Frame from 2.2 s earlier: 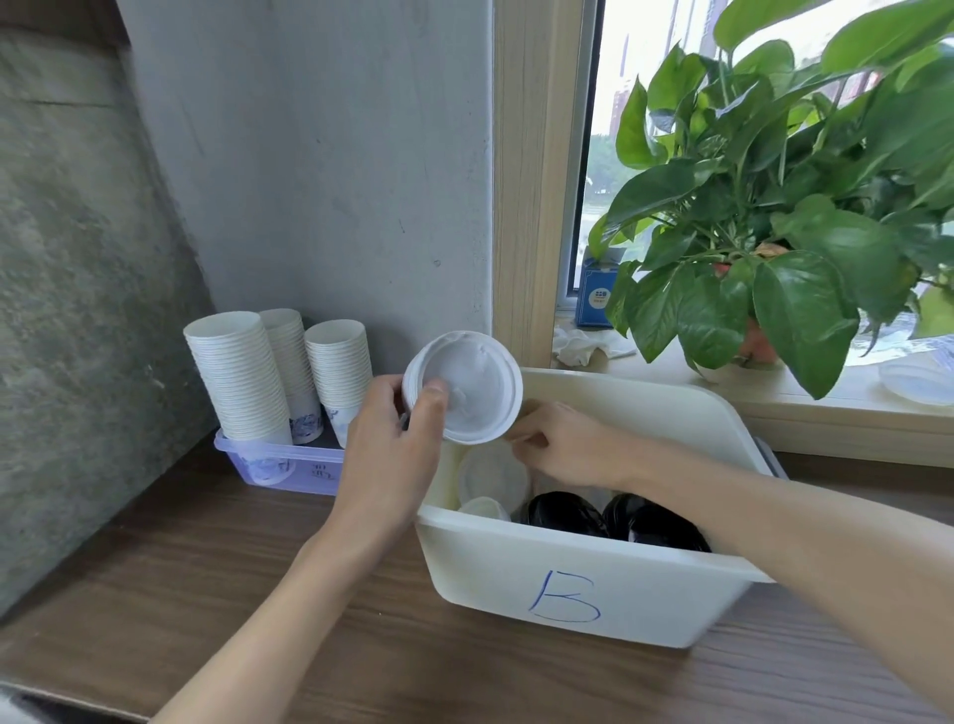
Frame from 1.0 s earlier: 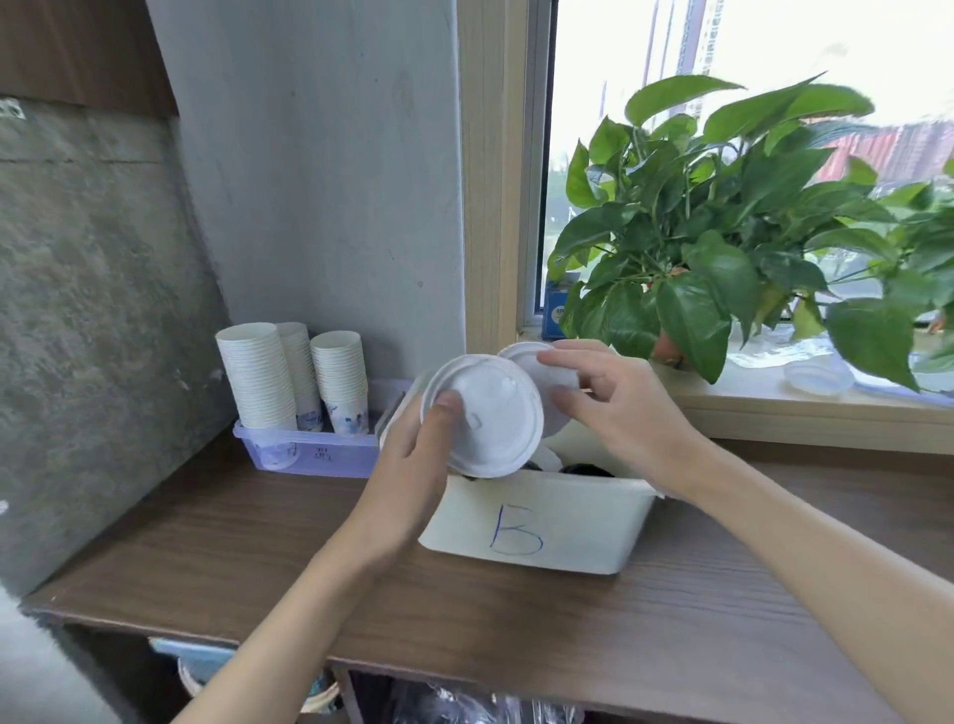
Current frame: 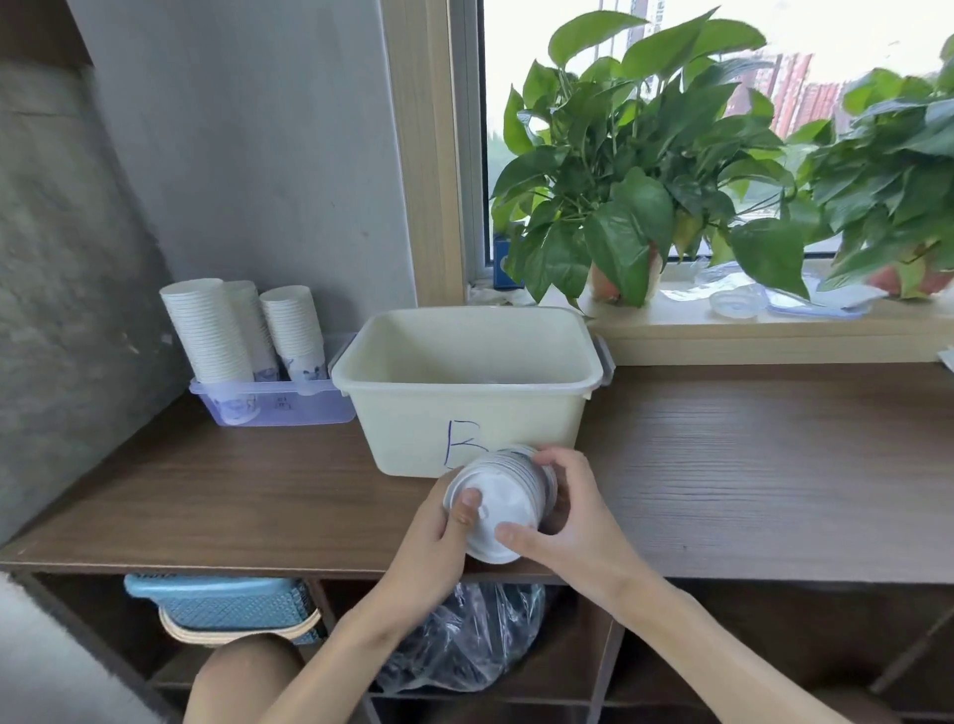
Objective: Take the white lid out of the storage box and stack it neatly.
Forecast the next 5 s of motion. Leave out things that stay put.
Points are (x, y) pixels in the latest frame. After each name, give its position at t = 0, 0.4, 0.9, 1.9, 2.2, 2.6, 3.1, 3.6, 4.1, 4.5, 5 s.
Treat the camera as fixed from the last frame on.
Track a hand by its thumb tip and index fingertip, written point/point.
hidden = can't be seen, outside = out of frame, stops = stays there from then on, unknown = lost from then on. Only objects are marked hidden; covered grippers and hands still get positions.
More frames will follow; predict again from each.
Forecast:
tall stack of white lids: (495, 508) (512, 508) (519, 510) (518, 510) (522, 499) (520, 506) (521, 512) (517, 512) stops
left hand: (480, 477)/(496, 465) (504, 480)/(517, 460) (519, 530)/(515, 469) (526, 525)/(503, 461) (531, 519)/(499, 462) (512, 526)/(487, 450) (508, 531)/(502, 467) (513, 530)/(505, 462) (514, 521)/(487, 452) (498, 525)/(491, 461) (513, 515)/(490, 457)
right hand: (496, 534)/(524, 459) (514, 509)/(525, 448) (523, 482)/(524, 451) (498, 504)/(516, 448) (509, 490)/(528, 445) (494, 516)/(518, 447) (499, 517)/(517, 452) (505, 525)/(520, 458) (497, 518)/(507, 445) (499, 512)/(502, 453) (496, 513)/(502, 454)

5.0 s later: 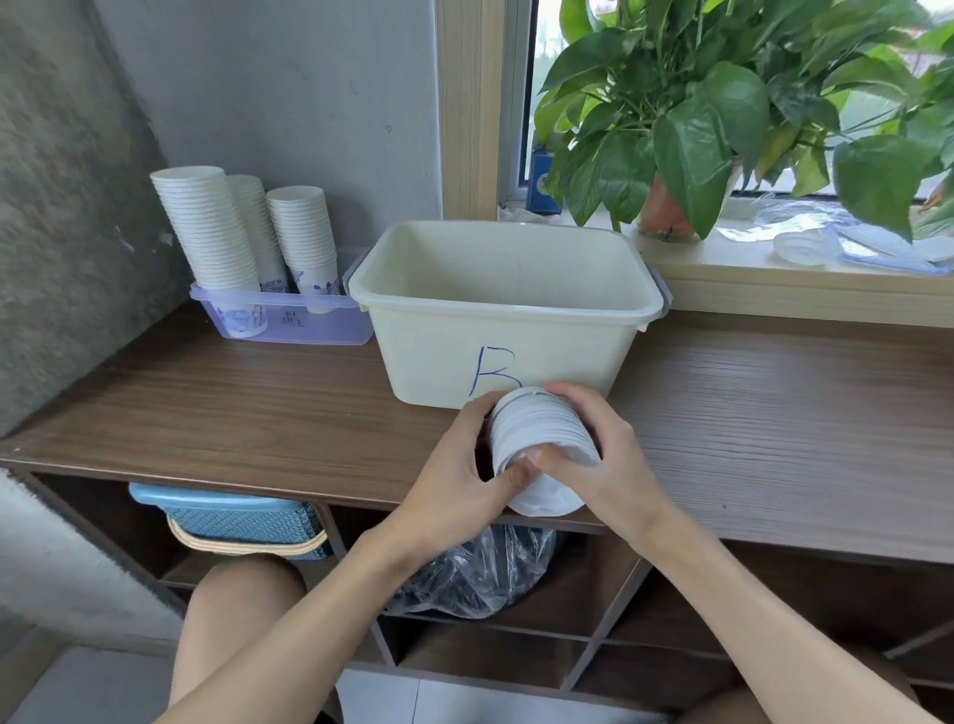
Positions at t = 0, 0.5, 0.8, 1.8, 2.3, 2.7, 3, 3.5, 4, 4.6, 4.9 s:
tall stack of white lids: (543, 452) (541, 453) (540, 455) (538, 452) (532, 449) (537, 449) (537, 441) (525, 434) (510, 442) (521, 431) (520, 434)
left hand: (545, 457)/(521, 393) (542, 460)/(528, 392) (536, 460)/(530, 398) (551, 478)/(515, 386) (550, 464)/(526, 392) (541, 459)/(530, 401) (540, 452)/(525, 389) (479, 375)/(477, 367) (452, 398)/(498, 378) (532, 414)/(487, 369) (527, 410)/(495, 381)
right hand: (528, 453)/(535, 391) (513, 454)/(537, 387) (513, 450)/(539, 390) (506, 451)/(534, 378) (498, 442)/(529, 376) (512, 427)/(534, 384) (528, 406)/(538, 377) (534, 402)/(539, 372) (506, 412)/(517, 378) (523, 406)/(531, 365) (521, 396)/(525, 375)

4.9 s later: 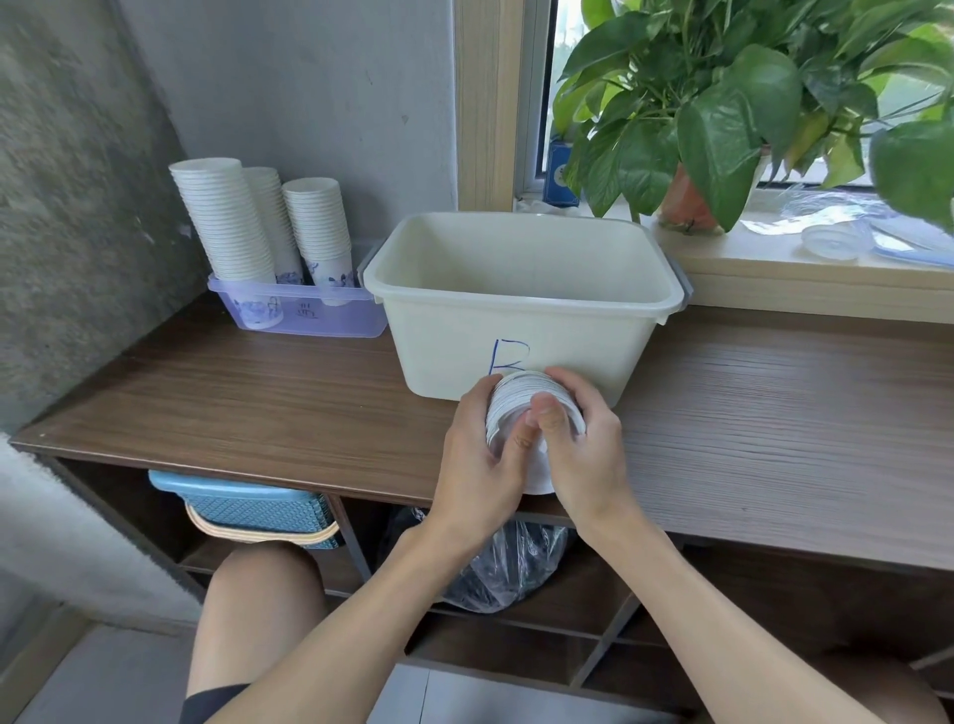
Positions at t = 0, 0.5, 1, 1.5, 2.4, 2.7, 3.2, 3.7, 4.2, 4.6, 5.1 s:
tall stack of white lids: (532, 430) (534, 432) (536, 436) (532, 436) (526, 433) (525, 431) (490, 253) (438, 167) (432, 187) (437, 185) (456, 181)
short stack of white lids: hidden hidden hidden hidden hidden hidden hidden (517, 290) (523, 281) (528, 275) (534, 267)
left hand: (540, 405)/(508, 375) (540, 407)/(519, 379) (552, 449)/(527, 386) (538, 441)/(527, 392) (537, 445)/(517, 391) (533, 442)/(519, 391) (487, 263)/(494, 167) (443, 175)/(439, 146) (430, 187)/(432, 165) (442, 187)/(436, 166) (463, 183)/(455, 156)
right hand: (534, 391)/(538, 370) (531, 398)/(535, 380) (526, 413)/(538, 365) (530, 393)/(534, 379) (506, 425)/(525, 373) (504, 418)/(528, 379) (498, 227)/(485, 191) (467, 243)/(470, 250) (440, 309)/(447, 325) (447, 303)/(482, 315) (549, 256)/(558, 260)

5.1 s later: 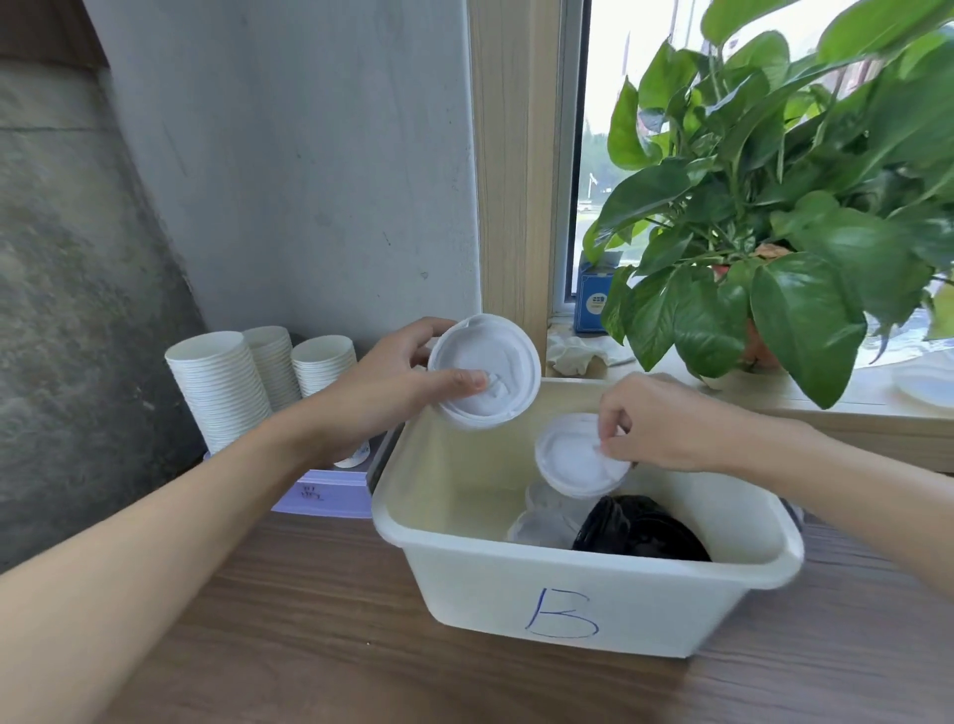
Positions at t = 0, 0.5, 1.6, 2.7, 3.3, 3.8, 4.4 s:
tall stack of white lids: (483, 372) (496, 400) (469, 455) (475, 480) (477, 492) stops
short stack of white lids: (580, 455) (583, 490) (583, 490) hidden hidden hidden (580, 472)
left hand: (492, 380)/(481, 337) (502, 413)/(496, 361) (442, 449)/(451, 383) (442, 452)/(462, 394) (479, 468)/(495, 419) (480, 470)/(493, 428) (520, 449)/(531, 421)
right hand: (598, 440)/(610, 449) (546, 383)/(562, 399) (471, 440)/(477, 448) (461, 509)/(466, 423) (507, 528)/(496, 507) (536, 498)/(534, 497) (609, 448)/(592, 444)

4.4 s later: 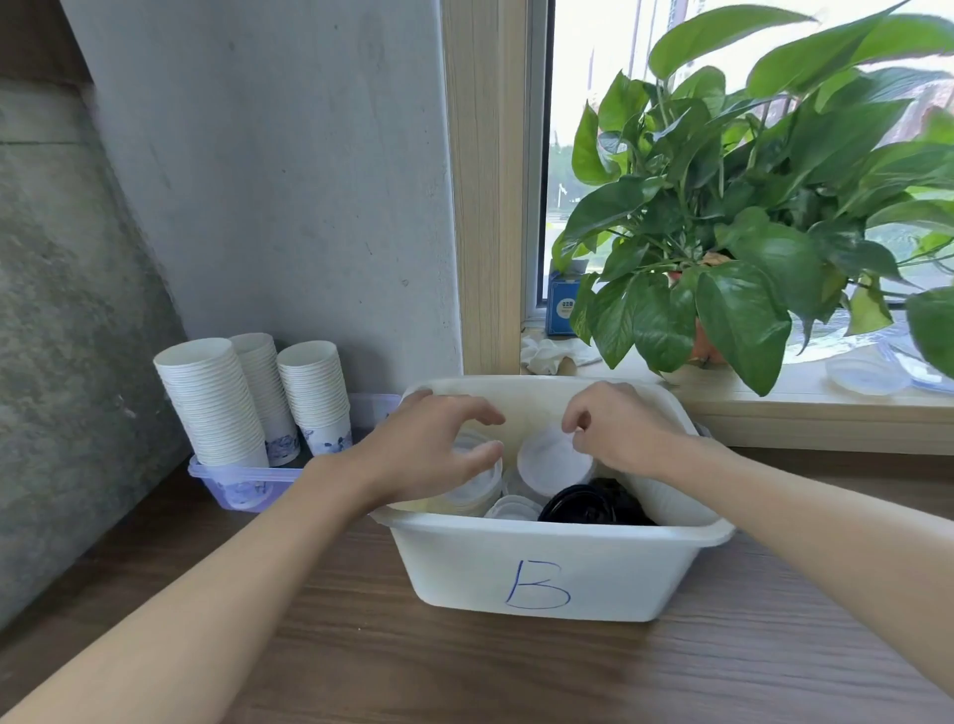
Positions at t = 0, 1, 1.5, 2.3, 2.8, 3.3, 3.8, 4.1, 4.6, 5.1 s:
short stack of white lids: (553, 461) (470, 418) (472, 421) (475, 424) (474, 422) (492, 393) (561, 553) (595, 677) (608, 705) (603, 708)
white plastic lid: (520, 484) (520, 484) (531, 475) (529, 482) (535, 471) (572, 399) outside hidden hidden hidden
left hand: (498, 440)/(508, 414) (462, 401)/(458, 407) (467, 407)/(463, 406) (469, 409)/(466, 411) (467, 408)/(465, 405) (481, 377)/(481, 376) (543, 546)/(526, 524) (594, 667)/(584, 620) (607, 682)/(587, 616) (607, 689)/(590, 625)
right hand: (579, 438)/(564, 435) (536, 459)/(528, 444) (559, 460)/(579, 461) (549, 473)/(575, 483) (560, 452)/(584, 460) (589, 392)/(565, 364) (668, 575)/(682, 496) (695, 661)/(654, 628) (604, 665)/(606, 658) (590, 706)/(598, 641)

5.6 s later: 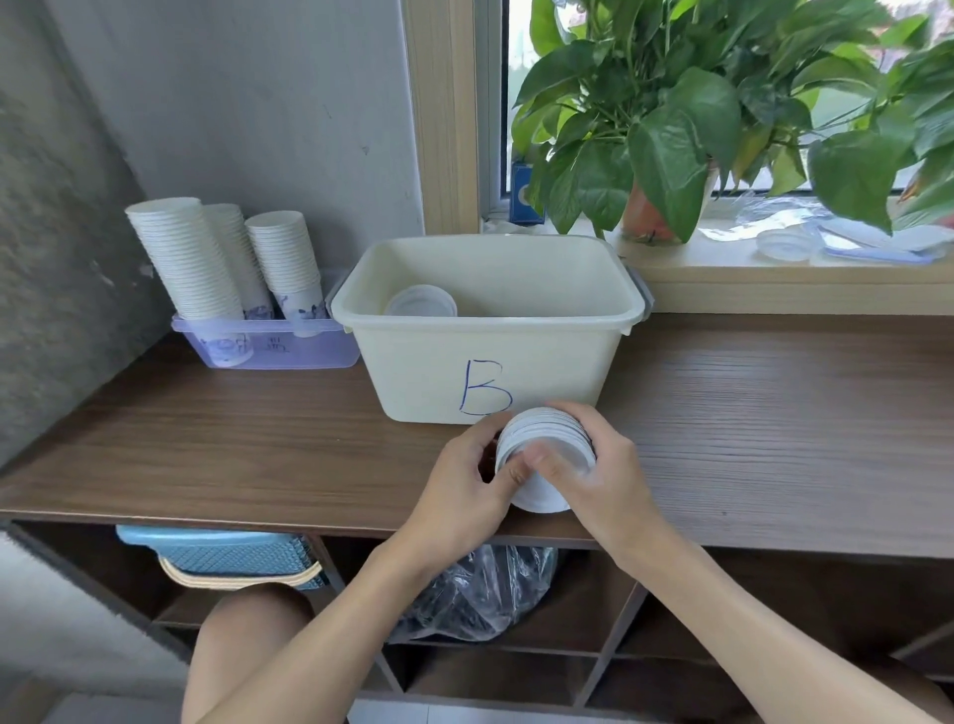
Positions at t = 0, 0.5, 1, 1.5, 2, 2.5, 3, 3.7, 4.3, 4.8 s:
left hand: (542, 442)/(544, 421) (556, 464)/(550, 424) (544, 452)/(531, 410) (546, 455)/(546, 418) (547, 452)/(543, 424) (549, 472)/(549, 425) (550, 455)/(522, 415) (550, 464)/(544, 413) (548, 461)/(543, 419) (550, 460)/(550, 418)
right hand: (526, 445)/(537, 411) (554, 417)/(551, 418) (534, 431)/(538, 415) (548, 413)/(545, 418) (538, 420)/(534, 421) (541, 421)/(545, 432) (539, 429)/(550, 409) (542, 423)/(548, 410) (527, 442)/(546, 421) (522, 428)/(543, 432)

